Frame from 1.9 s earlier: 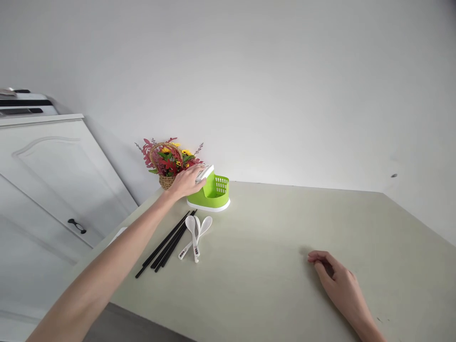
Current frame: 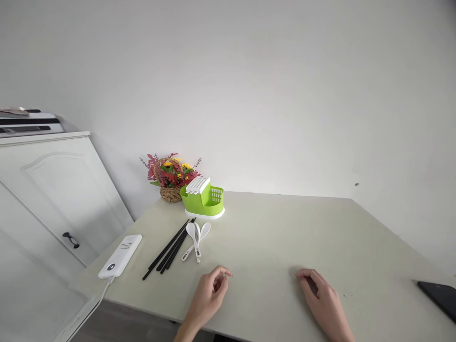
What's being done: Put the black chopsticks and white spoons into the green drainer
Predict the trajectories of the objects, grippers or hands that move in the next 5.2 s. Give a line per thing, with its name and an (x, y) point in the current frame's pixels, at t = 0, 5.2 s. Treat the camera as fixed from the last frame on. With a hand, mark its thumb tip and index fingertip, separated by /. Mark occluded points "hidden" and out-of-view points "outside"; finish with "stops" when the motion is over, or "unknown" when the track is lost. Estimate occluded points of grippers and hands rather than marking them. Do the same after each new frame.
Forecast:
bunch of black chopsticks: (171, 247) (251, 241)
right hand: (302, 279)/(298, 279) (239, 228)/(244, 248)

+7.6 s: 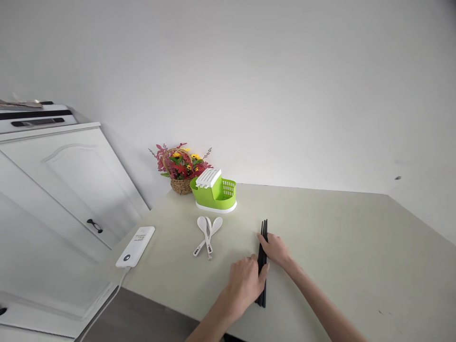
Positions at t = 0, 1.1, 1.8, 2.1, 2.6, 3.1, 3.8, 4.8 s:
white spoons: (208, 235) (208, 235) (208, 235) (208, 235) (209, 233) (210, 236) (235, 241) (291, 250)
left hand: (265, 265)/(258, 270) (261, 271)/(257, 264) (252, 270)/(252, 267) (229, 252)/(221, 251) (216, 239)/(203, 243) (210, 241)/(205, 250) (240, 251)/(239, 258) (288, 258)/(286, 273)
right hand: (259, 234)/(263, 248) (267, 242)/(269, 233) (286, 260)/(285, 256) (286, 261)/(285, 258) (287, 262)/(285, 258) (287, 262)/(284, 258) (237, 248)/(242, 251) (293, 242)/(301, 265)

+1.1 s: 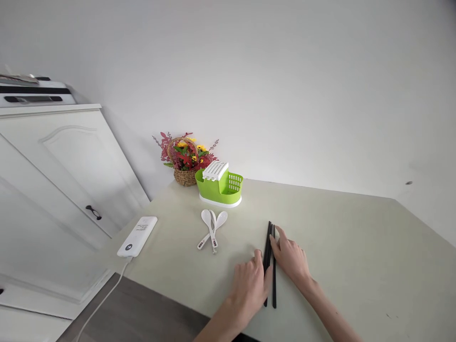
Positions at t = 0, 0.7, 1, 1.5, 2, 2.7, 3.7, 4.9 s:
white spoons: (212, 229) (212, 229) (212, 229) (214, 226) (215, 229) (244, 235) (302, 247) (315, 255)
left hand: (268, 267)/(263, 259) (259, 265)/(259, 262) (235, 246)/(227, 244) (221, 232)/(207, 235) (215, 234)/(210, 243) (248, 246)/(246, 253) (302, 256)/(298, 270) (322, 271)/(318, 281)
right hand: (274, 238)/(275, 229) (294, 257)/(292, 253) (295, 258)/(292, 254) (296, 259)/(292, 255) (296, 259)/(292, 255) (247, 243)/(251, 246) (307, 240)/(313, 263) (314, 245)/(319, 266)

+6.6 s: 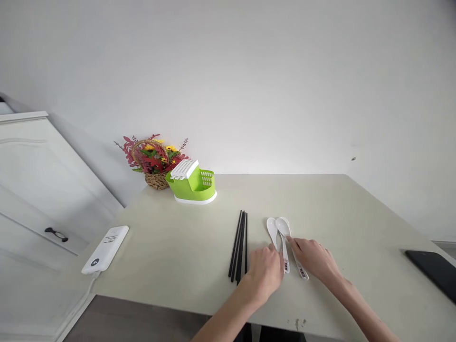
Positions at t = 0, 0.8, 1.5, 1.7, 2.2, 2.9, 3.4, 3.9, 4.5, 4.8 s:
green drainer: (192, 183) (196, 184) (219, 182) (246, 183) (265, 191) stops
pair of black chopsticks: hidden hidden hidden hidden hidden (237, 240) (227, 240) (225, 236) (229, 223) (232, 229)
left hand: (282, 253)/(278, 263) (191, 179)/(187, 174) (219, 180)/(217, 169) (250, 181)/(249, 169) (254, 185)/(258, 176) (236, 254)/(234, 253) (223, 253)/(222, 254) (221, 245)/(217, 254) (226, 237)/(226, 244) (229, 244)/(232, 249)
right hand: (289, 237)/(300, 259) (308, 249)/(314, 266) (306, 248)/(310, 265) (305, 247)/(309, 265) (304, 248)/(310, 265) (304, 250)/(310, 267) (304, 249)/(309, 266) (304, 249)/(308, 266) (300, 240)/(304, 259) (243, 226)/(240, 218)

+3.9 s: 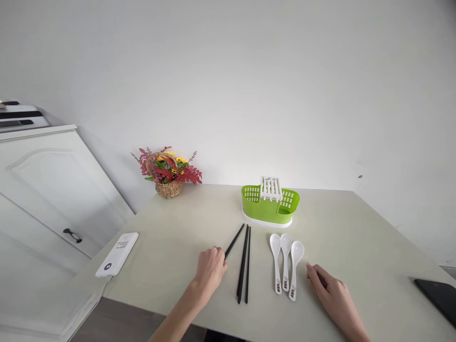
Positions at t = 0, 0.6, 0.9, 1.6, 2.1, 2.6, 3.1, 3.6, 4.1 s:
pair of black chopsticks: (229, 249) (234, 237) (237, 244) (221, 254) (220, 253) (219, 255) (220, 256) (226, 257) (258, 173)
left hand: (225, 258)/(222, 267) (230, 251)/(230, 258) (234, 259)/(236, 264) (222, 267)/(225, 269) (221, 270)/(224, 271) (219, 271)/(226, 269) (220, 272)/(226, 273) (223, 272)/(227, 276) (219, 265)/(223, 267)
right hand: (307, 269)/(312, 287) (303, 260)/(306, 279) (247, 243)/(245, 235) (216, 238)/(225, 250) (213, 237)/(218, 246) (213, 233)/(217, 243) (216, 238)/(219, 245) (227, 237)/(233, 247) (267, 155)/(273, 163)

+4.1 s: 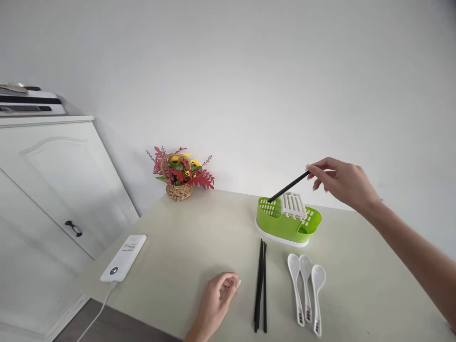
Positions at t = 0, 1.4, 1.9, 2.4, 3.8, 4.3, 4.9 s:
pair of black chopsticks: (290, 185) (289, 202) stops
pair of black chopsticks: hidden hidden hidden (266, 285) (268, 285) (275, 296) (269, 305)
left hand: (239, 281)/(241, 283) (239, 280)/(241, 290) (242, 282)/(243, 292) (242, 287)/(243, 294) (243, 289)/(245, 296) (245, 289)/(245, 294) (251, 278)/(253, 280)
right hand: (307, 168)/(310, 177) (288, 204)/(293, 196) (288, 252)/(283, 256) (269, 275)/(271, 283) (263, 286)/(268, 275) (265, 296)/(269, 283) (267, 288)/(266, 295)

